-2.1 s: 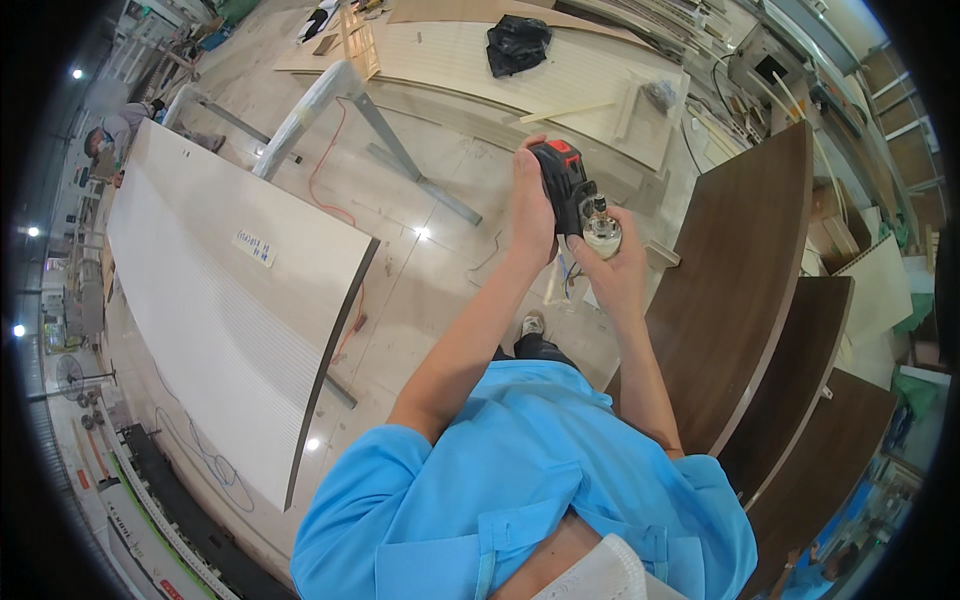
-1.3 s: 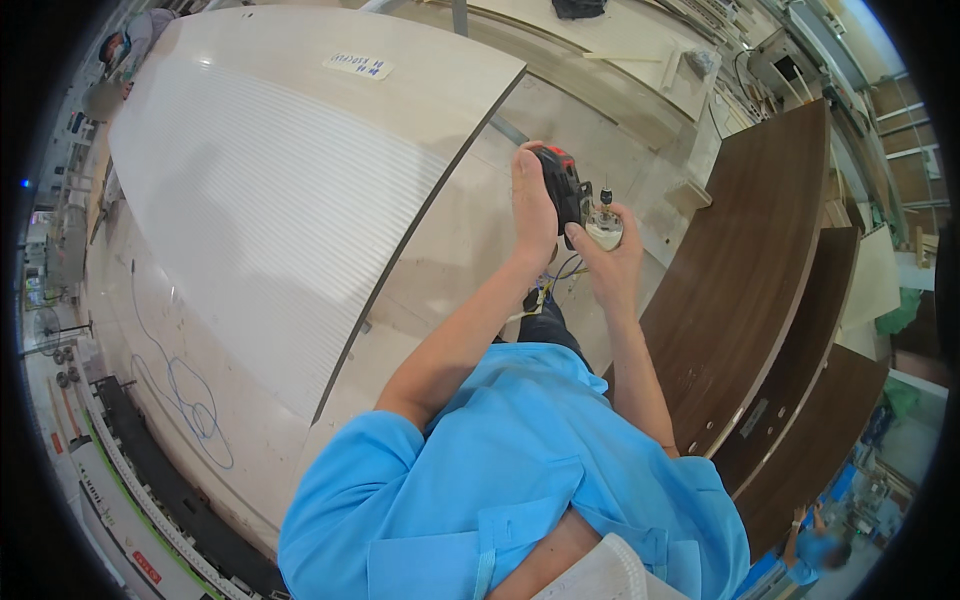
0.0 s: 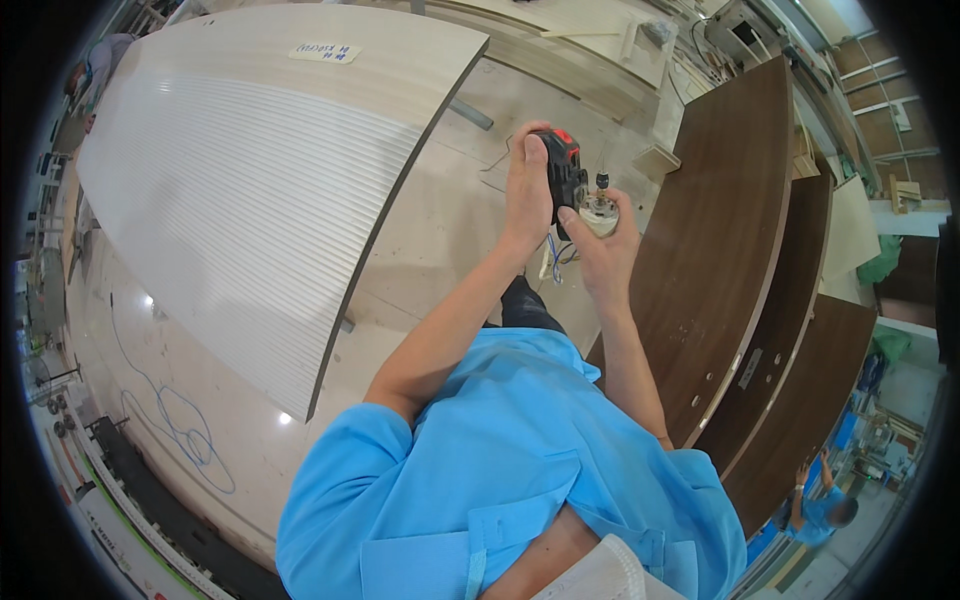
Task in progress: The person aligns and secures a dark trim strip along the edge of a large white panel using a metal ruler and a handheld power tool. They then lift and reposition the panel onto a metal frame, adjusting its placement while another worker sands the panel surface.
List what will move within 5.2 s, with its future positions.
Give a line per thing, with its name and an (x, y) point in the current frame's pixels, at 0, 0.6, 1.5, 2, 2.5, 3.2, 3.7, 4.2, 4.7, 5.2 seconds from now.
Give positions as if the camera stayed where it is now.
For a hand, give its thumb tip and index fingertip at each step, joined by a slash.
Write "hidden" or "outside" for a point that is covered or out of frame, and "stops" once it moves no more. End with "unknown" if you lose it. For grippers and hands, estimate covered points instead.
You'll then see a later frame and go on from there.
black and red battery pack: (561, 168) (521, 167) (538, 181) (509, 189) (303, 134) (286, 119) (286, 119) (286, 119) (265, 134) (279, 122)
tape-wrapped rotary tool with wires: (600, 213) (576, 196) (575, 218) (560, 204) (579, 194) (518, 104) (495, 151) (549, 130) (524, 87) (519, 76)
left hand: (528, 137)/(550, 129) (526, 151)/(510, 136) (488, 154)/(525, 146) (523, 181)/(501, 163) (286, 122)/(298, 118) (507, 100)/(506, 104) (490, 114)/(498, 129) (436, 114)/(443, 115) (277, 123)/(244, 116) (290, 123)/(269, 102)
right hand: (566, 213)/(588, 196) (541, 205)/(565, 186) (540, 221)/(572, 206) (530, 208)/(550, 197) (572, 181)/(577, 177) (500, 114)/(534, 100) (498, 158)/(511, 112) (529, 119)/(550, 111) (527, 75)/(531, 78) (522, 63)/(522, 66)

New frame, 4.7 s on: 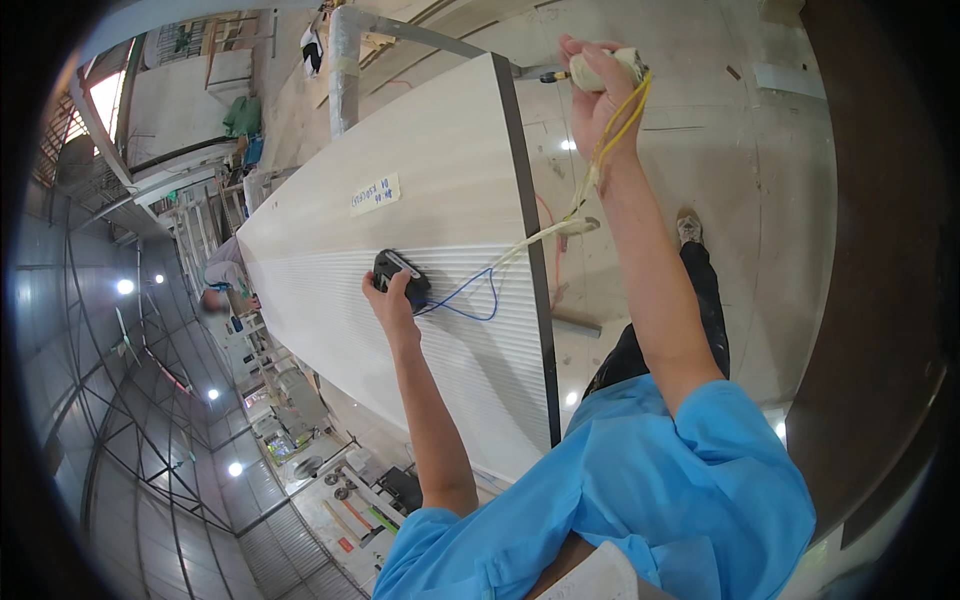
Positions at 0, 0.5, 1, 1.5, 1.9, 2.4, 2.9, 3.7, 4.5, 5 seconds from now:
black and red battery pack: (401, 279) (402, 270) (401, 270) (402, 270) (418, 309) (447, 395) (438, 415) (422, 383) stops
tape-wrapped rotary tool with wires: (603, 69) (585, 58) (605, 54) (603, 71) (612, 90) (578, 93) (616, 114) (616, 147) (633, 155) (621, 167)
left hand: (402, 267)/(372, 270) (413, 263)/(380, 255) (413, 266)/(378, 256) (414, 267)/(378, 257) (433, 308)/(394, 292) (461, 393)/(425, 380) (440, 408)/(417, 408) (429, 380)/(401, 372) stops
right hand: (591, 52)/(599, 48) (571, 41)/(575, 40) (588, 42)/(592, 37) (583, 55)/(588, 52) (587, 71)/(592, 65) (551, 79)/(562, 73) (592, 98)/(598, 88) (602, 132)/(608, 120) (627, 139)/(631, 131) (607, 152)/(613, 142)

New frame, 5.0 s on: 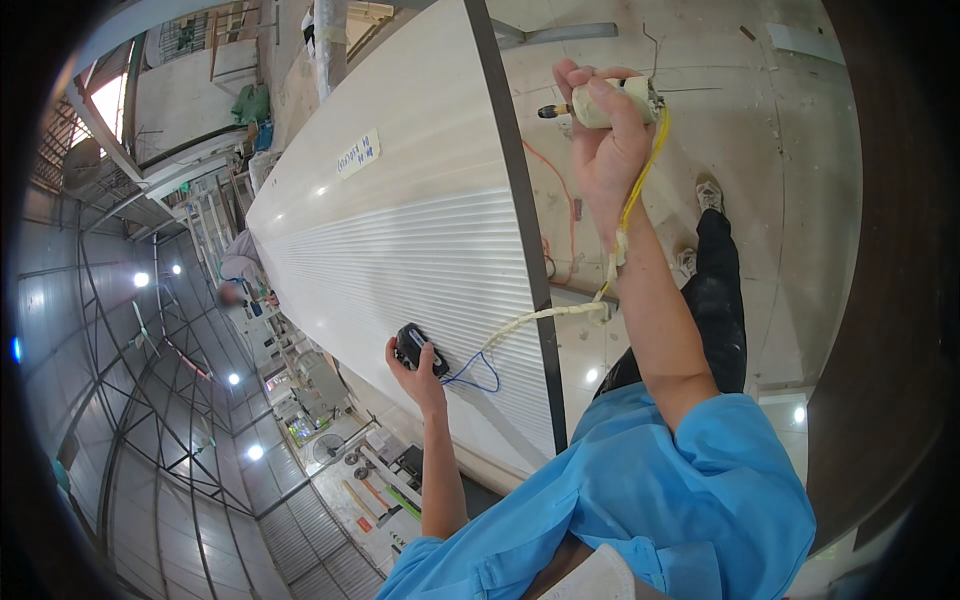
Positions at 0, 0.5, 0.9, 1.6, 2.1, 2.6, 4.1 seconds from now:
black and red battery pack: (418, 349) (417, 348) (418, 347) (416, 344) (432, 361) (448, 396) (447, 391)
tape-wrapped rotary tool with wires: (614, 102) (615, 117) (597, 131) (586, 152) (597, 155) (601, 177) (640, 263)
left hand: (425, 345)/(397, 338) (424, 345)/(395, 337) (424, 343)/(394, 335) (422, 340)/(395, 332) (443, 361)/(410, 348) (455, 393)/(425, 385) (455, 391)/(425, 380)
right hand: (595, 86)/(602, 75) (592, 103)/(599, 86) (578, 116)/(585, 101) (565, 143)/(575, 128) (576, 139)/(585, 127) (586, 166)/(593, 147) (624, 257)/(633, 236)

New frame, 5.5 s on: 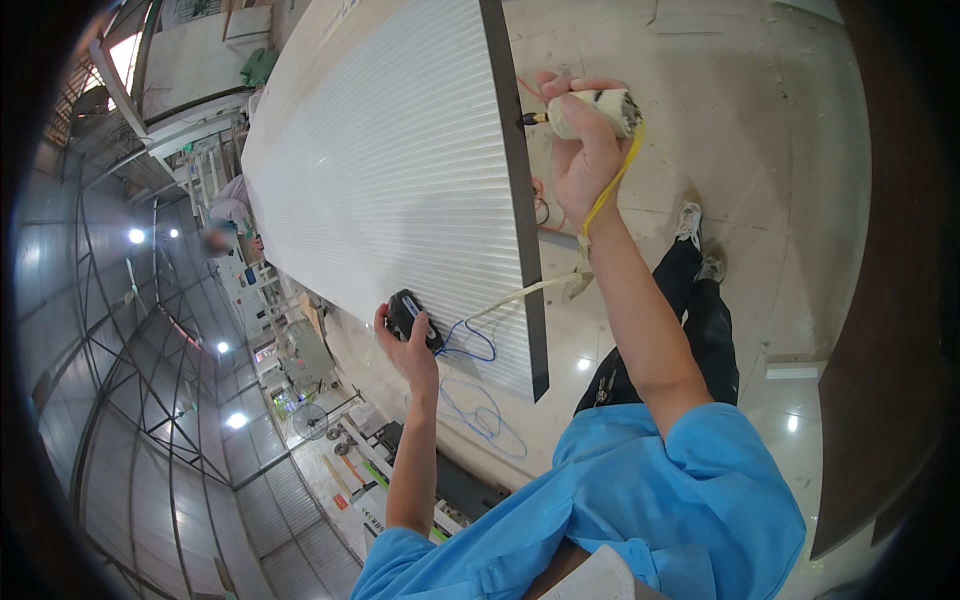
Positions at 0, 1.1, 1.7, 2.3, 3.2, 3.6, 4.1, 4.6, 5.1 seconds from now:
black and red battery pack: (413, 321) (410, 314) (408, 306) (406, 302) stops
tape-wrapped rotary tool with wires: (593, 114) (612, 183) (629, 236) (601, 227) (598, 246) (607, 277) (595, 297) (605, 318) (621, 347)
left hand: (420, 316)/(389, 306) (417, 309)/(387, 298) (416, 304)/(384, 289) (416, 301)/(383, 285) (414, 297)/(381, 281) stops
right hand: (577, 100)/(584, 80) (592, 174)/(607, 152) (611, 223)/(624, 203) (580, 216)/(596, 199) (582, 238)/(599, 219) (591, 270)/(604, 248) (578, 292)/(597, 272) (588, 315)/(608, 297) (600, 344)/(615, 322)

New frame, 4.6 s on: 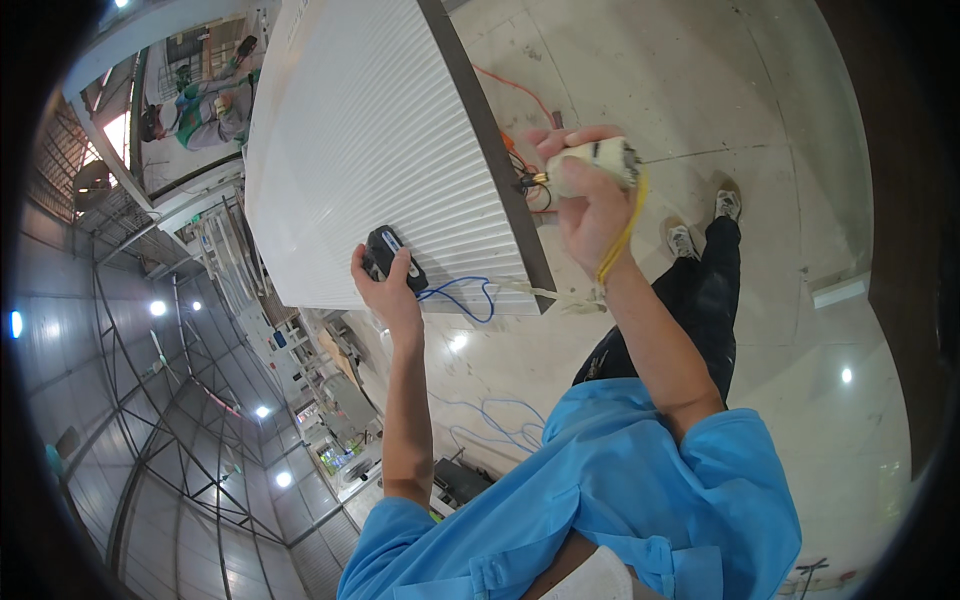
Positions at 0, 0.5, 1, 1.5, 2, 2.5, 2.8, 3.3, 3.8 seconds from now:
black and red battery pack: (393, 258) (393, 256) (391, 255) (391, 253) (389, 254) (394, 251) (408, 249) (474, 380) (628, 470)
tape-wrapped rotary tool with wires: (590, 167) (623, 197) (637, 229) (632, 261) (626, 285) (663, 285) (751, 323) (782, 324) (901, 464)
left hand: (401, 251)/(366, 246) (400, 249)/(363, 243) (399, 248)/(362, 241) (398, 245)/(365, 239) (397, 245)/(363, 239) (404, 242)/(364, 237) (424, 248)/(376, 233) (475, 380)/(447, 357) (633, 497)/(619, 419)
right hand: (569, 167)/(582, 139) (596, 200)/(603, 168) (607, 232)/(620, 202) (608, 265)/(621, 232) (604, 294)/(617, 261) (642, 290)/(653, 255) (696, 299)/(736, 275) (736, 324)/(750, 302) (890, 436)/(905, 442)

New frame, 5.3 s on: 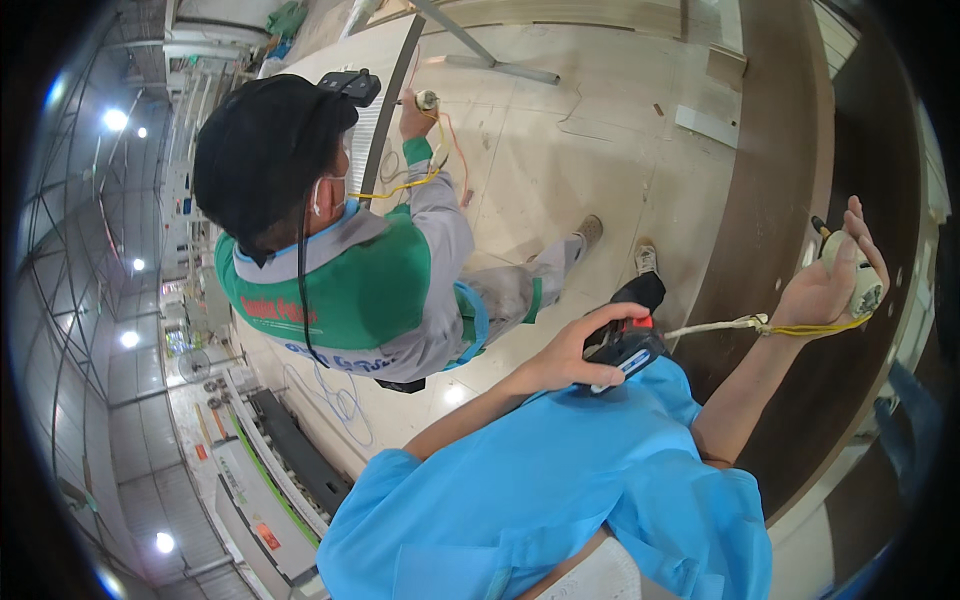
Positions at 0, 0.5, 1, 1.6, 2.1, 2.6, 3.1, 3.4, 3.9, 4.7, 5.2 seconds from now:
black and red battery pack: (626, 346) (645, 155) outside outside outside outside outside outside outside outside outside
tape-wrapped rotary tool with wires: (850, 270) (811, 35) hidden outside outside outside outside outside outside outside outside
left hand: (619, 382)/(645, 312) (654, 186)/(651, 135) outside outside outside outside outside outside outside outside outside
right hand: (849, 241)/(864, 236) (800, 14)/(797, 2) outside outside outside outside outside outside outside outside outside

